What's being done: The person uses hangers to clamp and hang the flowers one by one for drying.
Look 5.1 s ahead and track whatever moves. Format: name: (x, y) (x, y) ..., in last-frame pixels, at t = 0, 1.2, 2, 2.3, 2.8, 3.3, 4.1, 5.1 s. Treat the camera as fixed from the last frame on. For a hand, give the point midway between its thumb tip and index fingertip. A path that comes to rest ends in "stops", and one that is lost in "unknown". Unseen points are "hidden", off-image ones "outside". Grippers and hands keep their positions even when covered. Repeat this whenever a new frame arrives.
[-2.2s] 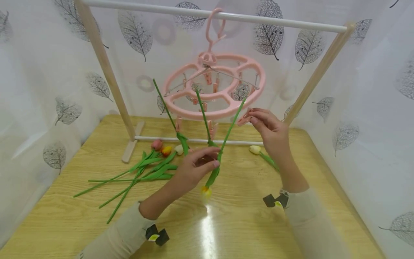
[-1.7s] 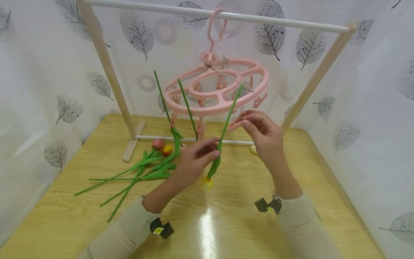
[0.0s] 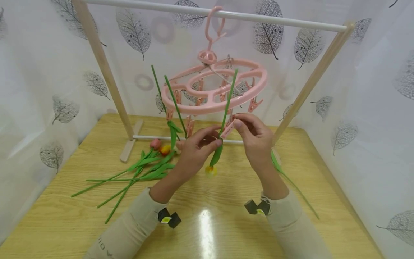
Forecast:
cream white tulip: (281, 172) (281, 172) (281, 172) (281, 172) (281, 172) (281, 172) (282, 174) (255, 173)
left hand: (221, 135) (213, 113) (209, 112) (203, 111) (193, 110) (187, 107) (176, 101) (177, 99)
right hand: (235, 120) (241, 116) (250, 125) (256, 135) (279, 152) (293, 176) (294, 188) (273, 176)

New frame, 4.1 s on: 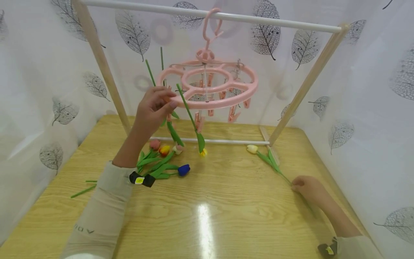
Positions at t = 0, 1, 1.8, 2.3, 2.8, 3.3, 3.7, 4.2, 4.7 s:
cream white tulip: (280, 172) (253, 170) (224, 170) (214, 171) (214, 170) (212, 161) (211, 155) (217, 155) (216, 153)
left hand: (175, 101) (176, 99) (178, 123) (213, 169) (215, 172) (212, 164) (211, 159) (216, 163) (214, 162)
right hand: (293, 187) (272, 175) (246, 165) (233, 159) (227, 156) (238, 139) (221, 142) (223, 144) (238, 133)

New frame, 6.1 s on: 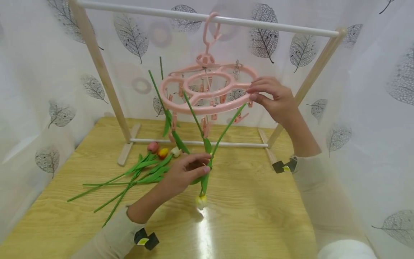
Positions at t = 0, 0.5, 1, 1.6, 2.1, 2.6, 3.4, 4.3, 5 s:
cream white tulip: (212, 156) (204, 149) (201, 146) (198, 146) (198, 146) (200, 145) (207, 133) (213, 132) (213, 132)
left hand: (210, 163) (204, 156) (200, 153) (199, 152) (200, 153) (201, 154) (209, 139) (214, 140) (214, 139)
right hand: (249, 95) (232, 101) (213, 103) (216, 100) (231, 111) (226, 120) (231, 123) (227, 125) (225, 125)

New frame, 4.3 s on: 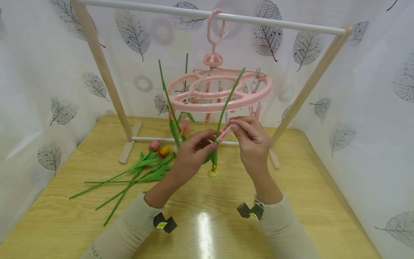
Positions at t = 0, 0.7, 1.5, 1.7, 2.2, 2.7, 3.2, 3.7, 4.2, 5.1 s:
cream white tulip: (217, 132) (218, 132) (215, 132) (200, 131) stops
left hand: (217, 139) (217, 138) (210, 134) (206, 128) (201, 109) (199, 108) (189, 110) (150, 143) (123, 170) (116, 170)
right hand: (231, 124) (228, 124) (233, 118) (233, 118) (250, 116) (259, 94) (254, 97) (255, 96) (249, 97) (245, 98)

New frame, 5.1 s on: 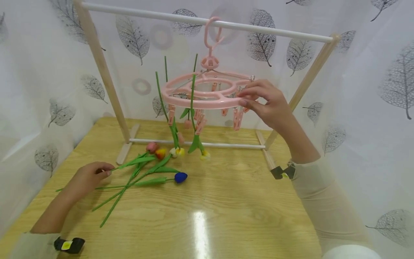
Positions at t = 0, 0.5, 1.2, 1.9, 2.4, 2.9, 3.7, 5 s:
red and yellow tulip: (116, 169) (121, 169) (152, 178) (188, 160) (198, 156) (203, 160) (208, 149) (216, 152)
left hand: (113, 171) (114, 172) (149, 180) (182, 163) (195, 158) (197, 161) (204, 167) (215, 161)
right hand: (240, 100) (240, 100) (241, 101) (246, 107) (213, 152) (204, 163) (210, 156) (214, 158)

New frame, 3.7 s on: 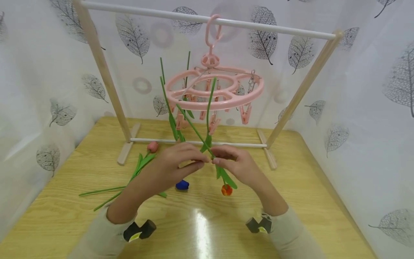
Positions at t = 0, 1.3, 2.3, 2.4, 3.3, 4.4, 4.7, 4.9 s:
red and yellow tulip: (208, 149) (216, 152) (223, 155) (223, 155) (220, 152) (219, 151) stops
left hand: (204, 166) (216, 161) (222, 165) (222, 165) (220, 160) (218, 158) stops
right hand: (211, 156) (215, 158) (226, 146) (226, 147) (242, 132) (249, 110) stops

